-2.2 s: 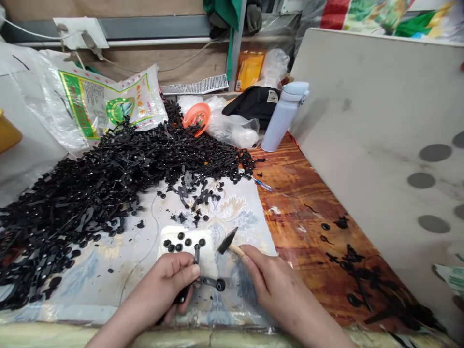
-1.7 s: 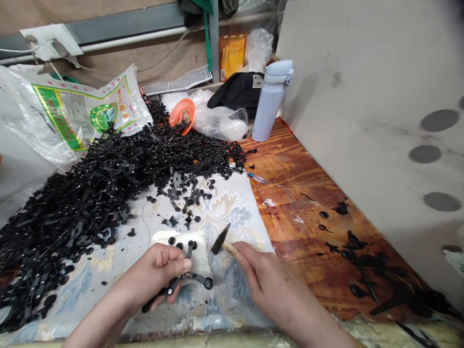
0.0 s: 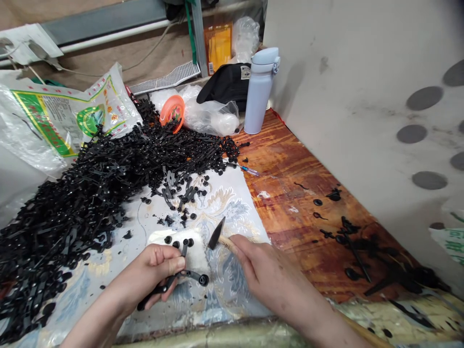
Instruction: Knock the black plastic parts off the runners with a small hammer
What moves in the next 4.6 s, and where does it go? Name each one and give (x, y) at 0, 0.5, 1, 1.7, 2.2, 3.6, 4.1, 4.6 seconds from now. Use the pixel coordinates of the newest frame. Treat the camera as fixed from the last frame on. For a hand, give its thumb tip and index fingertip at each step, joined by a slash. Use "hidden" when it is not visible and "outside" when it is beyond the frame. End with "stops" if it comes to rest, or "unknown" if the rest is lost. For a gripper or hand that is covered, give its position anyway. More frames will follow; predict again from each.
small wooden-handled hammer: (225, 242) (224, 241) (224, 241) (220, 240) (197, 234) (198, 240) (208, 228) (205, 236)
black plastic linked runner piece: (175, 276) (171, 277) (171, 277) (172, 277) (171, 280) (165, 274) stops
left hand: (192, 258)/(174, 281) (188, 258)/(175, 281) (186, 257)/(168, 280) (191, 256)/(178, 279) (189, 262)/(175, 282) (181, 263)/(166, 278) (184, 261)/(172, 278) (184, 255)/(172, 275)
right hand: (237, 250)/(235, 260) (236, 250)/(232, 256) (237, 249)/(233, 254) (231, 252)/(222, 256) (208, 250)/(195, 241) (208, 242)/(202, 240) (216, 234)/(209, 234) (216, 243)/(214, 244)

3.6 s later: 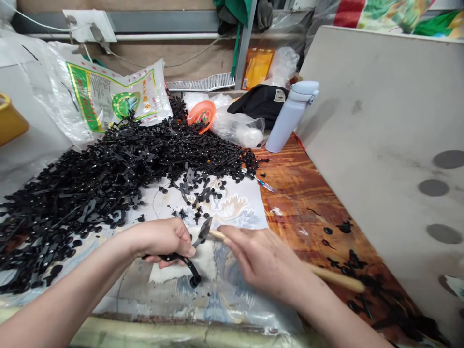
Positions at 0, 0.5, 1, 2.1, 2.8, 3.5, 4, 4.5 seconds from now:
small wooden-handled hammer: (217, 235) (226, 226) (220, 234) (222, 231) (216, 228) (235, 234) (197, 239) (182, 264)
black plastic linked runner piece: (180, 259) (179, 257) (180, 256) (181, 260) (176, 257) (170, 251) (150, 263) (146, 321)
left hand: (195, 253)/(181, 264) (200, 251)/(186, 265) (200, 246)/(186, 262) (202, 252)/(185, 267) (194, 254)/(180, 266) (168, 224)/(171, 232) (154, 321)/outside (166, 280)/(140, 321)
right hand: (229, 239)/(219, 236) (235, 233)/(225, 233) (232, 242)/(226, 243) (237, 243)/(220, 232) (227, 241)/(213, 236) (208, 253)/(215, 256) (167, 271)/(186, 262) (153, 303)/(173, 300)

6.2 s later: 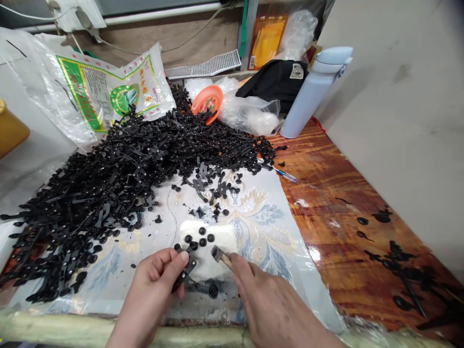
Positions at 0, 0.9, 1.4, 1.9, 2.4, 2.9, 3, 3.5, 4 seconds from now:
small wooden-handled hammer: (225, 260) (211, 246) (205, 244) (229, 233) (230, 238) (228, 240) (228, 240) (227, 239) (222, 236)
right hand: (248, 296)/(226, 264) (218, 259)/(209, 255) (217, 257)/(206, 248) (235, 246)/(219, 239) (240, 251)/(225, 249) (240, 254)/(223, 244) (238, 254)/(223, 243) (240, 254)/(224, 242) (234, 250)/(220, 243)

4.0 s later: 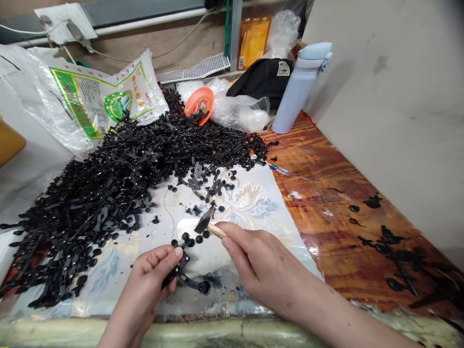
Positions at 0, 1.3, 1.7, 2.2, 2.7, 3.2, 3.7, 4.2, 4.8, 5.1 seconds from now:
small wooden-handled hammer: (215, 230) (207, 235) (212, 233) (206, 246) (224, 254) (225, 253) (225, 253) (193, 224) (190, 225) (204, 224)
black plastic linked runner piece: (181, 266) (181, 268) (179, 269) (175, 271) (157, 262) (161, 259) (161, 257) (157, 257) (154, 254) (152, 254)
left hand: (185, 248)/(178, 269) (186, 246)/(175, 273) (183, 248)/(173, 273) (179, 253)/(168, 275) (175, 243)/(163, 263) (178, 242)/(163, 258) (180, 243)/(161, 254) (179, 245)/(166, 256) (175, 246)/(164, 253) (174, 246)/(163, 255)
right hand: (226, 242)/(214, 237) (216, 249)/(201, 243) (215, 251)/(198, 242) (220, 261)/(206, 252) (240, 266)/(222, 255) (241, 265)/(224, 256) (243, 268)/(226, 259) (201, 235)/(193, 238) (198, 232)/(192, 233) (211, 233)/(206, 238)

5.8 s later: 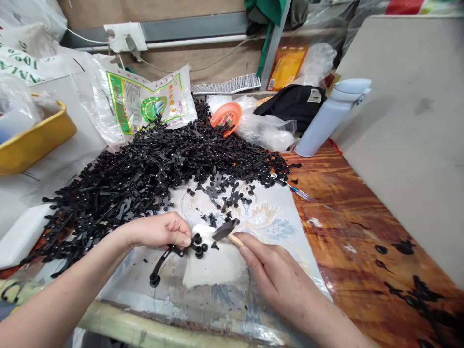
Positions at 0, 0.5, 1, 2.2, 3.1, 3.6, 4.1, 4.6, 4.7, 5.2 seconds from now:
small wooden-handled hammer: (234, 239) (230, 238) (209, 241) (221, 245) (215, 244) (215, 244) (216, 243) (241, 245) (242, 250) (222, 238)
black plastic linked runner piece: (172, 250) (172, 250) (167, 254) (169, 279) (182, 282) (186, 277) stops
small round black plastic cap: hidden hidden (217, 274) (215, 263) (206, 263) (211, 260) (212, 261) (213, 260) stops
left hand: (193, 246)/(182, 252) (193, 248)/(180, 254) (189, 252)/(176, 256) (190, 270)/(177, 280) (203, 275)/(187, 282) (209, 270)/(190, 273) (207, 272)/(189, 274) (209, 271)/(193, 276) (209, 269)/(191, 275) (211, 271)/(188, 272)
right hand: (241, 249)/(231, 253) (239, 250)/(226, 243) (218, 250)/(212, 251) (226, 265)/(225, 264) (224, 266)/(215, 263) (221, 265)/(215, 263) (222, 265)/(215, 260) (254, 258)/(240, 259) (254, 264)/(241, 262) (225, 269)/(215, 256)

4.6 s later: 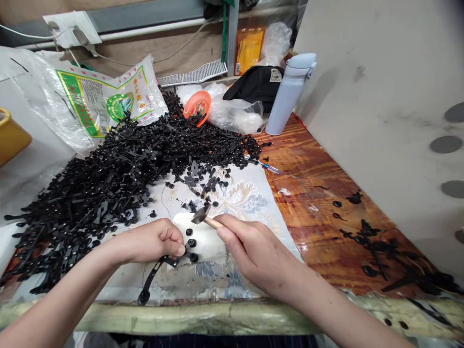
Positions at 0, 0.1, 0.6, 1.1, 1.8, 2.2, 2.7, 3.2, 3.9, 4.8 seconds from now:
small wooden-handled hammer: (212, 222) (214, 226) (199, 222) (192, 225) (192, 226) (192, 226) (192, 226) (192, 226) (197, 224) (217, 230)
right hand: (221, 230)/(212, 235) (223, 236)/(214, 238) (204, 248)/(194, 239) (197, 245)/(192, 242) (200, 245)/(192, 240) (198, 245)/(192, 240) (199, 247)/(191, 241) (200, 245)/(191, 242) (198, 244)/(198, 235) (215, 244)/(206, 247)

